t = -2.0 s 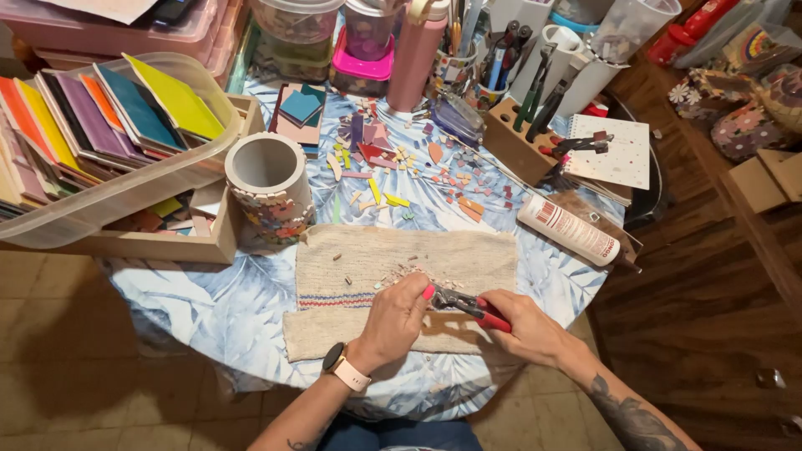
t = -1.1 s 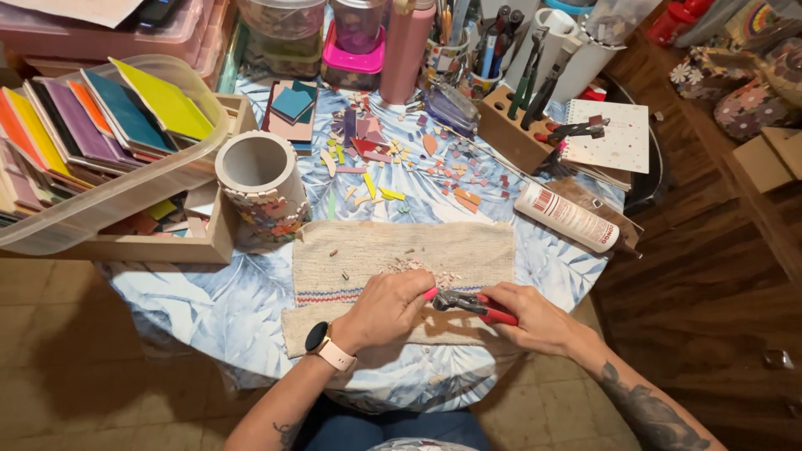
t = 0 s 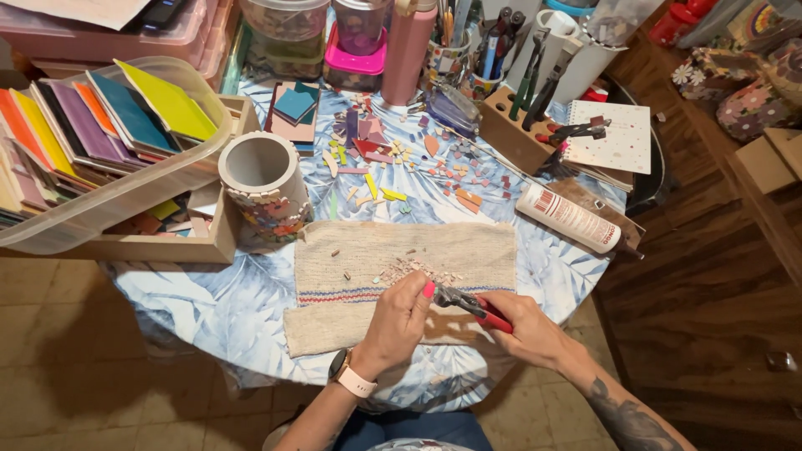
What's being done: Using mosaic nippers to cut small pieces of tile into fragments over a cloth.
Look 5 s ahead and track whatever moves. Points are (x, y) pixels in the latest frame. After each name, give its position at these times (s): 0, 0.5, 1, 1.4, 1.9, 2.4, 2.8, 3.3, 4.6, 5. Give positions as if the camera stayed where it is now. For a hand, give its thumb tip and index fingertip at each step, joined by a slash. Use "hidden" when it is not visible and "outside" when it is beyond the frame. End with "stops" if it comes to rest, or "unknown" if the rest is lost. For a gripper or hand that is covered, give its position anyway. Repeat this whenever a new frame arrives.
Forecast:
right hand: (489, 329)/(471, 301) (497, 329)/(476, 300) (498, 330)/(478, 301) (493, 332)/(475, 304) (498, 334)/(479, 305) (495, 333)/(478, 305) (494, 334)/(477, 306) (499, 331)/(483, 309) stops

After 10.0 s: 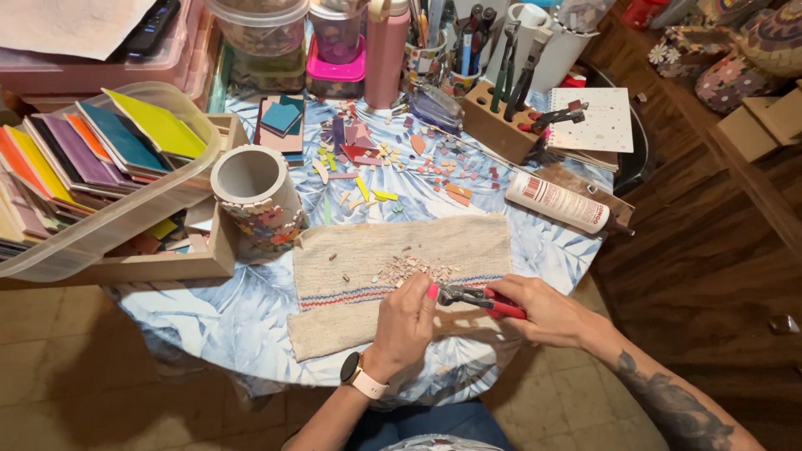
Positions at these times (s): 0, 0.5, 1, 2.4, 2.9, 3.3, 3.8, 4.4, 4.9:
right hand: (503, 321)/(483, 294) (507, 322)/(490, 299) (506, 321)/(495, 302) (498, 317)/(483, 288) (503, 323)/(488, 297) (505, 317)/(485, 295) (498, 314)/(503, 310) stops

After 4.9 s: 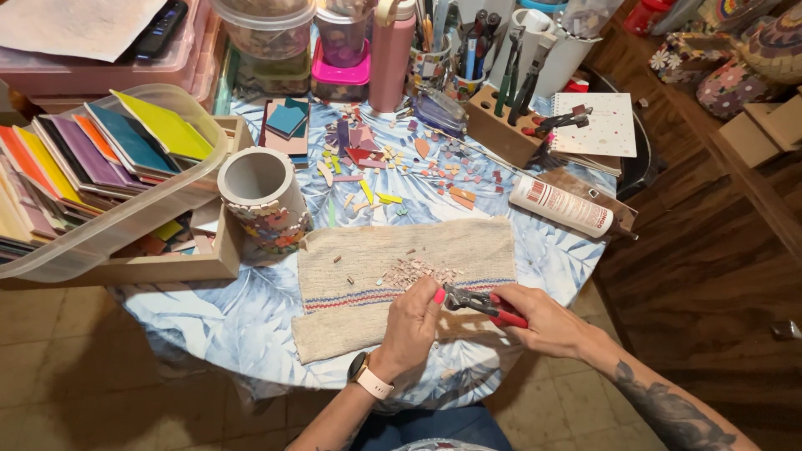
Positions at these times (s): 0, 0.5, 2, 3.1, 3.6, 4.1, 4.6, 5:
red-handled mosaic nippers: (489, 306) (489, 307) (474, 310) (476, 309) (474, 310) (478, 313) (488, 288) (496, 299)
small tile piece: (445, 293) (443, 294) (437, 294) (433, 292) (432, 294) (435, 295) (425, 281) (408, 241)
left hand: (439, 291)/(432, 310) (437, 294)/(432, 311) (431, 291)/(423, 312) (427, 290)/(421, 312) (426, 292)/(419, 312) (430, 293)/(420, 315) (424, 286)/(413, 312) (407, 245)/(391, 266)
right hand: (500, 321)/(502, 313) (508, 326)/(494, 311) (500, 327)/(485, 308) (482, 314)/(504, 322) (495, 327)/(480, 309) (499, 323)/(506, 325) (484, 308)/(501, 284) (486, 311)/(503, 264)

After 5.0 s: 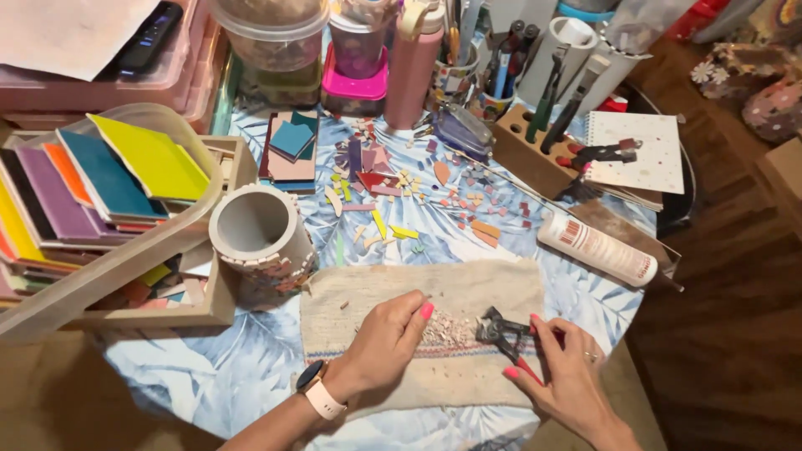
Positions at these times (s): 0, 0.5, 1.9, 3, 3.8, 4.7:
small tile piece: (430, 301) (418, 271) (430, 248) (420, 248) (420, 246) hidden
left hand: (429, 307)/(409, 328) (414, 272)/(410, 296) (403, 286)/(400, 281) (406, 293)/(403, 289) (407, 295)/(403, 291) (338, 369)/(336, 343)
right hand: (512, 371)/(533, 317) (427, 290)/(416, 267) (436, 255)/(437, 245) (427, 254)/(428, 245) (427, 254)/(427, 243) (518, 371)/(533, 367)

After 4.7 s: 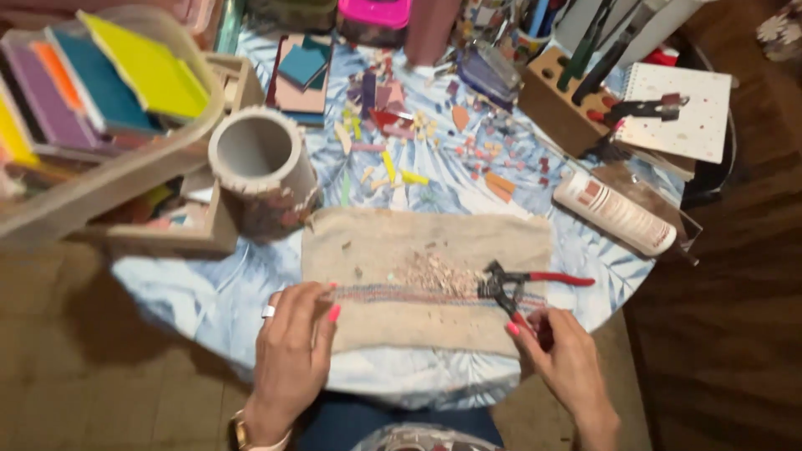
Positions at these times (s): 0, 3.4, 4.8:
red-handled mosaic nippers: (516, 293) (504, 266) (500, 291)
left hand: (332, 311)/(332, 286) (258, 392)/(257, 375) (413, 296)/(404, 310)
right hand: (514, 330)/(529, 327) (487, 290)/(481, 275) (447, 333)/(452, 300)

